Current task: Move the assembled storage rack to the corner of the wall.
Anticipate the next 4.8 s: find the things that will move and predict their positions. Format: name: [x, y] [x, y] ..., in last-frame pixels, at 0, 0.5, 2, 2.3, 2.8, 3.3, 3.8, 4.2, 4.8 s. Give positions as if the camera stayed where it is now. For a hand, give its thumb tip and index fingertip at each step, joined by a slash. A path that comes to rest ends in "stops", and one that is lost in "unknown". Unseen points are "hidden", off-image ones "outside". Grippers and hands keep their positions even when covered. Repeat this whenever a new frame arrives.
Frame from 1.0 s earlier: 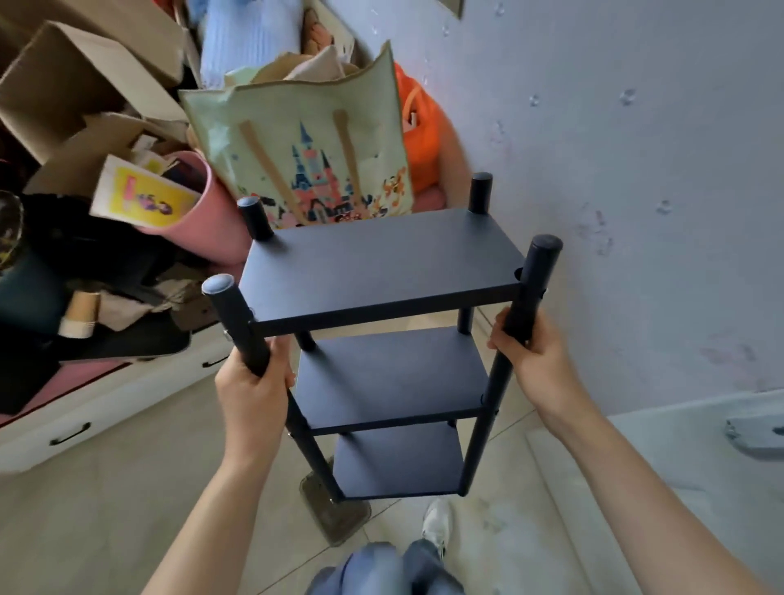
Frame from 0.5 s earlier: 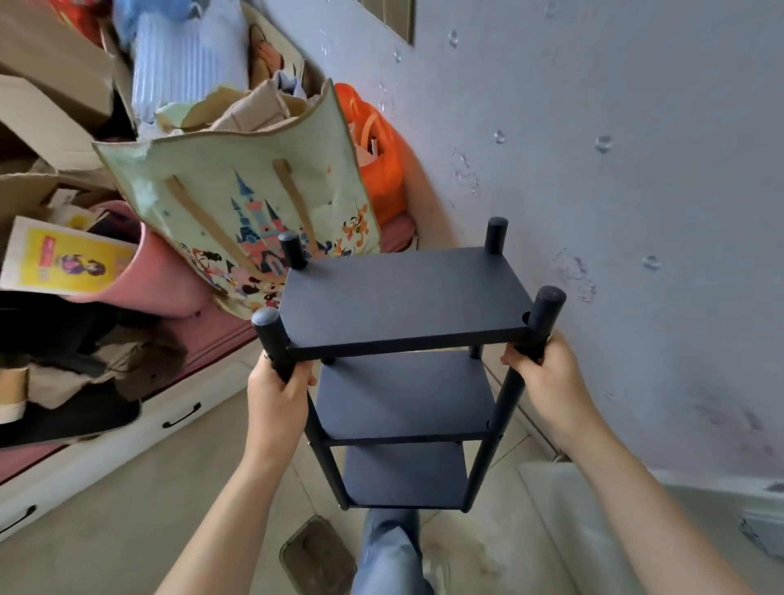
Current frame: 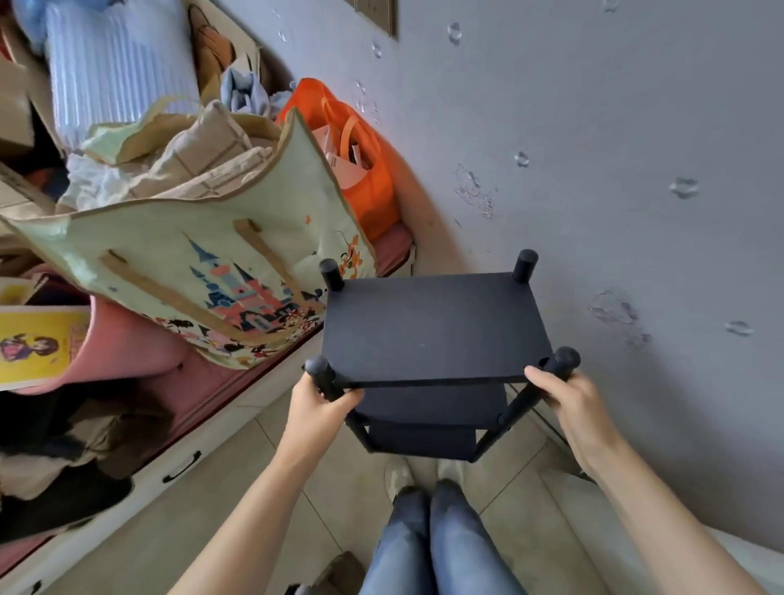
black three-tier storage rack: [431, 350] [447, 304] [437, 322] [443, 314] [452, 288] [443, 281] [440, 279] stops
left hand: [357, 388]/[351, 368] [384, 304]/[386, 317] [405, 280]/[391, 281] [422, 268]/[401, 263] [436, 247]/[416, 237] [427, 237]/[412, 229] [409, 244]/[403, 223] [402, 291]/[426, 259] [402, 303]/[416, 273]
right hand: [522, 372]/[521, 378] [517, 326]/[509, 328] [483, 319]/[485, 326] [484, 314]/[490, 329] [478, 304]/[482, 309] [469, 309]/[478, 306] [467, 308]/[479, 302] [473, 307]/[482, 300] [474, 304]/[485, 298]

